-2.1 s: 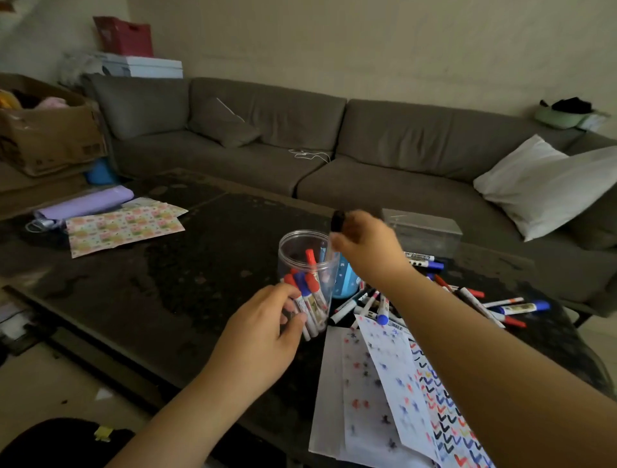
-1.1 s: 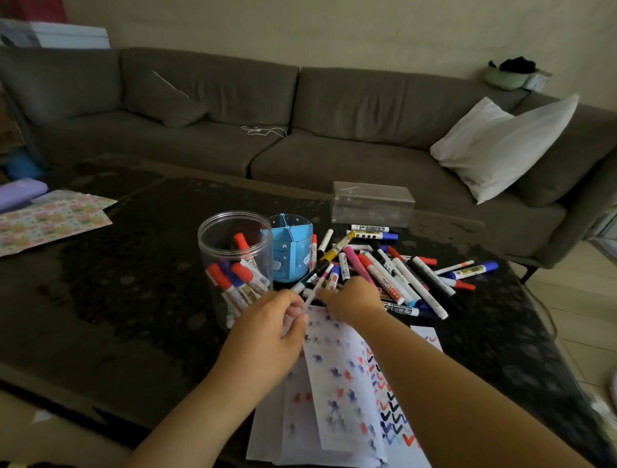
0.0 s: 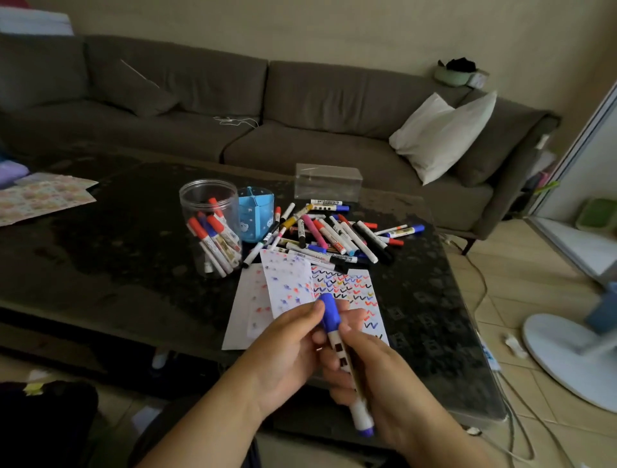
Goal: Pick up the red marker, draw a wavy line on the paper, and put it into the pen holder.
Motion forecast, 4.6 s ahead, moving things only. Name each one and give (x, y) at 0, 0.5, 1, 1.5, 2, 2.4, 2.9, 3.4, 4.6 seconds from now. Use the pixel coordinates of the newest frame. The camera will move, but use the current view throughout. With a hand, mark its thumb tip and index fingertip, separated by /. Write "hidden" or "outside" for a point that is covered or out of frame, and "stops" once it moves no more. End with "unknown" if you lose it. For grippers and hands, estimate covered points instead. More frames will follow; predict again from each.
blue-capped whiteboard marker: (345, 364) (346, 327) (375, 365) (361, 320) (356, 318) (358, 314) (382, 344) (418, 314) (346, 334)
left hand: (329, 304)/(354, 308) (340, 311)/(361, 321) (357, 301)/(374, 317) (354, 301)/(369, 318) (353, 294)/(368, 311) (350, 288)/(361, 304) (304, 255)/(319, 262) (327, 314)/(318, 313) (287, 326)/(279, 324)
right hand: (332, 322)/(311, 342) (343, 329)/(347, 352) (355, 316)/(341, 349) (354, 320)/(359, 338) (347, 319)/(347, 333) (349, 313)/(361, 315) (368, 312)/(352, 331) (390, 300)/(389, 293) (321, 338)/(328, 344)

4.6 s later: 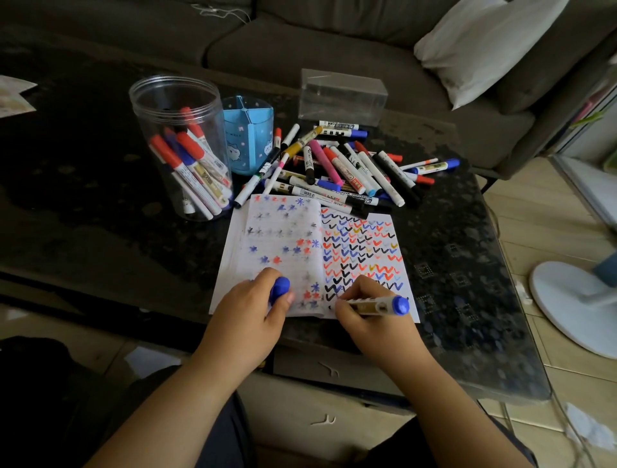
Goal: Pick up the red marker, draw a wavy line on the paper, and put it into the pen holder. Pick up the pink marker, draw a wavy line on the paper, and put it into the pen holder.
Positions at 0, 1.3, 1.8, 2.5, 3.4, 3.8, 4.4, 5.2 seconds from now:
blue-capped whiteboard marker: (374, 306) outside outside (317, 343) hidden hidden hidden hidden
black-capped whiteboard marker: (320, 191) (320, 191) (320, 191) (320, 191) (320, 191) (320, 191) (320, 191) (370, 181)
left hand: (294, 290)/(283, 287) outside outside (237, 379)/(250, 363) outside (163, 252)/(166, 238) (300, 205)/(305, 194) (324, 208)/(332, 204)
right hand: (337, 304)/(346, 313) (601, 452)/(567, 458) (602, 440)/(590, 459) (388, 302)/(354, 314) outside (385, 186)/(375, 172) (305, 263)/(290, 252) (379, 181)/(383, 172)

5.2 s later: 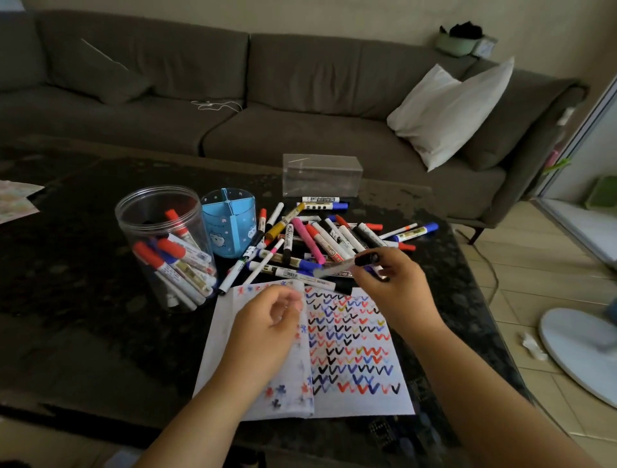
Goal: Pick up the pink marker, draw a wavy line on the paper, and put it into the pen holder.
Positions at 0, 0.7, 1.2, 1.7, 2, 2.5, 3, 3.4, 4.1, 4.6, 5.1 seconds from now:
black-capped whiteboard marker: (345, 264) outside outside (408, 416) (380, 396) (366, 399) (392, 389) (374, 376) (382, 362) (311, 344) (276, 249)
left hand: (300, 299)/(307, 295) (355, 364)/(376, 388) (312, 328)/(327, 334) (299, 350)/(297, 346) (289, 354)/(287, 360) (288, 357)/(288, 360) (283, 349)/(292, 344) (277, 355)/(291, 349) (308, 370)/(320, 390) (273, 346)/(282, 356) (244, 333)/(245, 312)
right hand: (352, 266)/(354, 257) (357, 387)/(347, 437) (385, 413)/(375, 380) (367, 381)/(354, 399) (325, 386)/(324, 392) (318, 398)/(330, 411) (337, 371)/(343, 378) (342, 358)/(343, 371) (347, 345)/(368, 373) (329, 347)/(331, 334) (268, 247)/(271, 245)

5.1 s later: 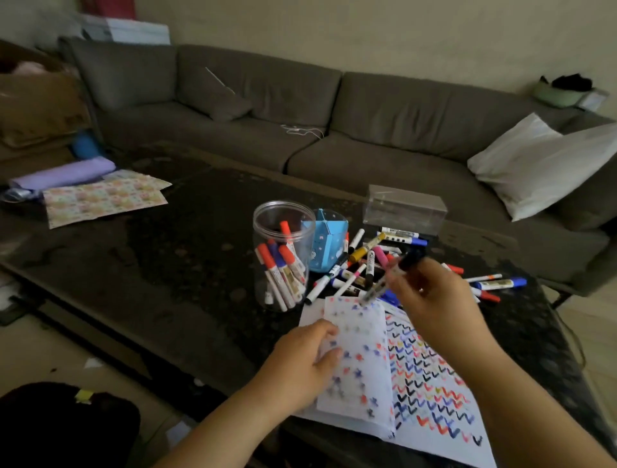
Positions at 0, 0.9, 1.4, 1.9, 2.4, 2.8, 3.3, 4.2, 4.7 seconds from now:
black-capped whiteboard marker: (393, 275) (321, 270) stops
black-capped whiteboard marker: (401, 316) (401, 316) (401, 316) (401, 316) (401, 316) (401, 316) (401, 316) (401, 316) (389, 306)
clear plastic jar of markers: (283, 255) (283, 255) (283, 255) (280, 251) (273, 256) (298, 267) (301, 264) (313, 266) (311, 266)
open notebook with colorful marks: (388, 376) (388, 376) (387, 375) (378, 369) (372, 366) (375, 365) stops
left hand: (344, 343)/(342, 324) (300, 298)/(299, 284) (340, 318)/(335, 295) (293, 252)/(291, 226) (276, 247)/(276, 238) (300, 257)/(300, 249) (304, 258)/(303, 251) (308, 271)/(289, 233) (364, 321)/(363, 316)
right hand: (385, 272)/(385, 270) (392, 249)/(404, 232) (404, 348)/(389, 323) (324, 347)/(318, 319) (318, 312)/(308, 289) (340, 311)/(321, 298) (358, 318)/(340, 311) (380, 322)/(365, 309) (406, 316)/(407, 305)

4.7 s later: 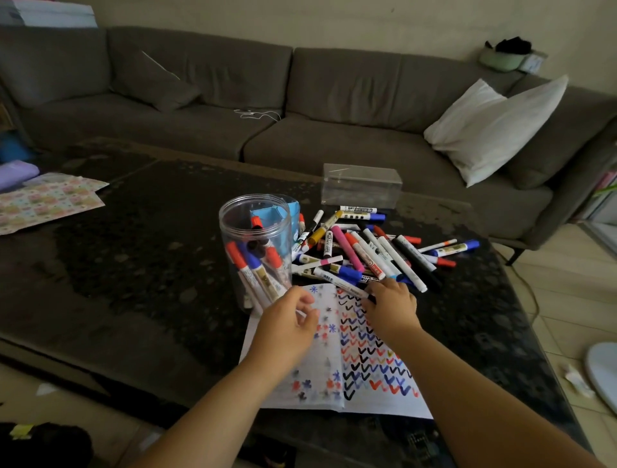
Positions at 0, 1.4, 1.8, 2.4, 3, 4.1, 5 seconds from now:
black-capped whiteboard marker: (345, 285) outside outside (428, 405) (416, 399) (440, 345) (398, 300)
left hand: (317, 305)/(315, 299) (360, 357)/(379, 372) (353, 402)/(359, 404) (354, 359)/(354, 357) (356, 357)/(358, 351) (348, 337)/(366, 329) (349, 309)/(355, 317)
right hand: (364, 293)/(366, 281) outside (439, 443)/(414, 423) (376, 372)/(385, 388) (369, 378)/(387, 399) (404, 323)/(403, 340) (366, 314)/(353, 340)

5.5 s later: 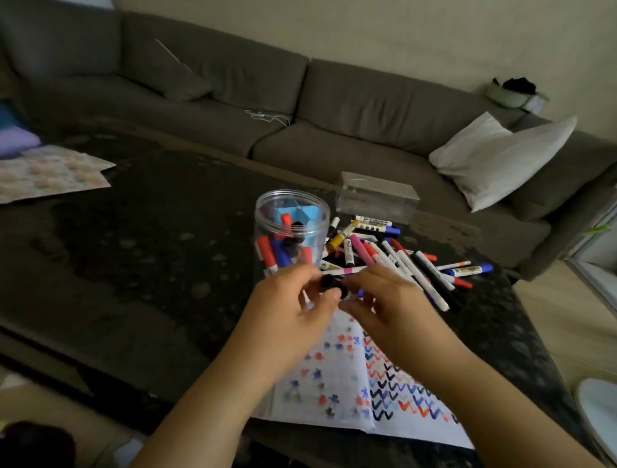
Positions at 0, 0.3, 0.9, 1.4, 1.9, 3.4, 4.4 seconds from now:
black-capped whiteboard marker: (334, 287) (374, 158) (307, 246) stops
thin white and pink pen: (344, 271) (344, 271) (344, 271) (341, 272) (400, 268) (475, 401) (458, 418)
left hand: (341, 287)/(338, 284) (286, 249)/(279, 234) (311, 273)/(314, 273) (335, 277)/(339, 277) (350, 275)/(357, 278) (387, 356)/(387, 357) (388, 367)/(390, 372)
right hand: (338, 302)/(332, 283) (377, 148)/(395, 130) (358, 217)/(349, 197) (346, 269)/(343, 259) (396, 265)/(395, 264) (442, 392)/(413, 398) (407, 403)/(424, 426)

